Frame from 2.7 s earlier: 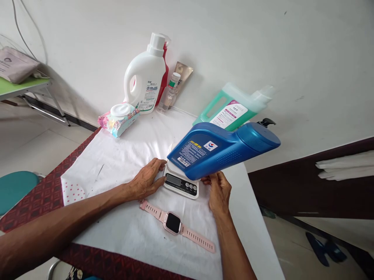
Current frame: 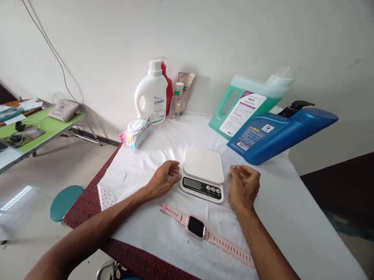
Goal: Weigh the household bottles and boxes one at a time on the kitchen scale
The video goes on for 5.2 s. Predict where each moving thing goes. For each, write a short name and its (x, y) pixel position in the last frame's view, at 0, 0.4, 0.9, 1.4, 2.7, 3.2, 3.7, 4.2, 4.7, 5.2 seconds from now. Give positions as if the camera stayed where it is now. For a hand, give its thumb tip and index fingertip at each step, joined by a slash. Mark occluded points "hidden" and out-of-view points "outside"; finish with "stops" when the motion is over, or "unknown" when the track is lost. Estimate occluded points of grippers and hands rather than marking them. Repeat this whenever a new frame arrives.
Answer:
pack of wet wipes: (136, 133) (136, 133) (140, 129) (143, 127) (206, 154) (206, 154) (206, 154) (206, 154) (209, 151) (209, 134)
left hand: (180, 175)/(179, 165) (144, 130)/(129, 117) (145, 133)/(131, 123) (148, 130)/(138, 124) (178, 134)/(178, 140) (173, 144)/(174, 147) (175, 145)/(177, 150) (180, 148)/(177, 141) (209, 166)/(194, 139) (207, 138)/(191, 134)
right hand: (231, 165)/(241, 166) (233, 164)/(241, 165) (236, 161)/(240, 162) (238, 161)/(240, 161) (236, 162)/(238, 162) (235, 161)/(236, 162) (235, 161)/(235, 162) (236, 161)/(236, 162) (239, 162)/(239, 162) (244, 162)/(241, 161)

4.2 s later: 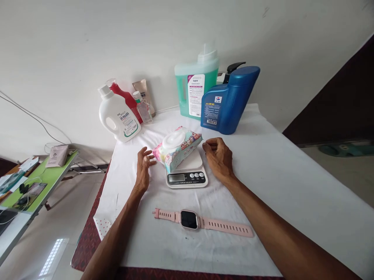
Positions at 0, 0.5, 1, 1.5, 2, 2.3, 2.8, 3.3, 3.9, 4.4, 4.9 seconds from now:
pack of wet wipes: (178, 149) (178, 144) (170, 130) (185, 118) (182, 120) stops
white detergent jug: (118, 116) (118, 116) (118, 116) (118, 116) (118, 116) (118, 116) (115, 128) (109, 141) (169, 118) stops
left hand: (147, 155)/(149, 148) (181, 159)/(160, 140) (167, 136)/(157, 136) (182, 123)/(170, 119) (165, 122)/(149, 110) (115, 115)/(101, 117) (112, 127)/(110, 137) (96, 145)/(94, 164) (160, 121)/(148, 139) (144, 127)/(155, 144) (136, 150)/(145, 159)
right hand: (204, 143)/(206, 144) (206, 143)/(208, 142) (211, 141)/(210, 141) (211, 140)/(210, 140) (207, 142)/(208, 142) (206, 142)/(207, 143) (206, 142)/(207, 143) (207, 142)/(207, 143) (209, 141)/(208, 143) (208, 143)/(207, 144) (206, 144)/(206, 145)

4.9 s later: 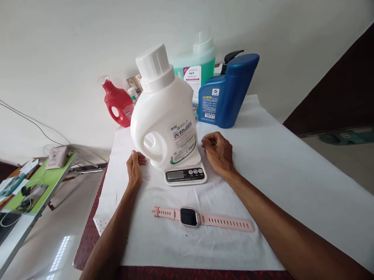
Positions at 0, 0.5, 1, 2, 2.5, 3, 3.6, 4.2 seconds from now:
white detergent jug: (164, 114) (164, 114) (164, 114) (164, 114) (164, 114) (163, 119) (168, 115) (250, 81)
left hand: (133, 148)/(143, 158) (142, 151)/(145, 162) (148, 155)/(147, 161) (148, 155)/(146, 163) (136, 150)/(146, 157) (148, 144)/(152, 147) (158, 116)/(147, 136) (256, 69)/(224, 102)
right hand: (204, 140)/(204, 140) (202, 140)/(203, 141) (203, 141)/(202, 142) (202, 141)/(202, 142) (203, 140)/(203, 142) (202, 146)/(204, 149) (235, 145)/(232, 159) (284, 134)/(270, 125)

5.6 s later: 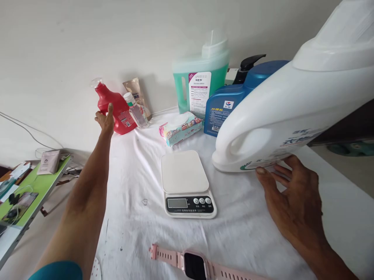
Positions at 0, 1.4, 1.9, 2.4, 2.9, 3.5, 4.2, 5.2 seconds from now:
red detergent jug: (116, 110) (85, 194) (121, 165) (167, 144) (164, 137) (166, 131) (166, 131) (164, 136)
left hand: (111, 105)/(104, 112) (63, 207)/(65, 228) (73, 231)/(90, 228) (170, 176)/(147, 187) (146, 165)/(146, 175) (128, 176)/(142, 183) (136, 177)/(143, 187) (148, 169)/(153, 172)

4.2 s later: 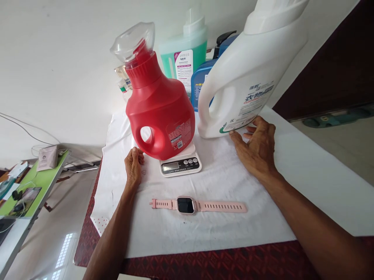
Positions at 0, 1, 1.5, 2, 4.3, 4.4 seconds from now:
red detergent jug: (158, 106) (157, 110) (165, 112) (261, 92) (271, 101) (271, 101)
left hand: (135, 147)/(142, 157) (144, 128)/(149, 136) (157, 118)/(144, 142) (264, 94)/(224, 136) (137, 118)/(130, 115) (141, 123)/(132, 120)
right hand: (228, 135)/(247, 119) (228, 132)/(248, 116) (236, 126)/(250, 115) (334, 99)/(278, 112) (324, 107)/(289, 101) (335, 110)/(287, 103)

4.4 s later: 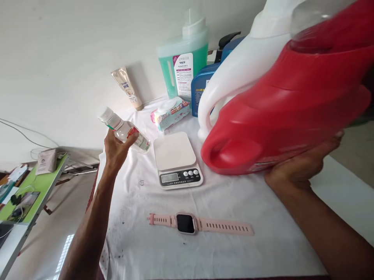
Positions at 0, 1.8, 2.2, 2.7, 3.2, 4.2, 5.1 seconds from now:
small clear bottle: (127, 131) (167, 137) (167, 137) (167, 137) (168, 136) (191, 97) (200, 101)
left hand: (137, 133)/(128, 128) (132, 154)/(144, 156) (138, 155)/(145, 157) (143, 161)/(143, 147) (177, 160)/(161, 139) (201, 117)/(192, 112) (141, 89)/(122, 84)

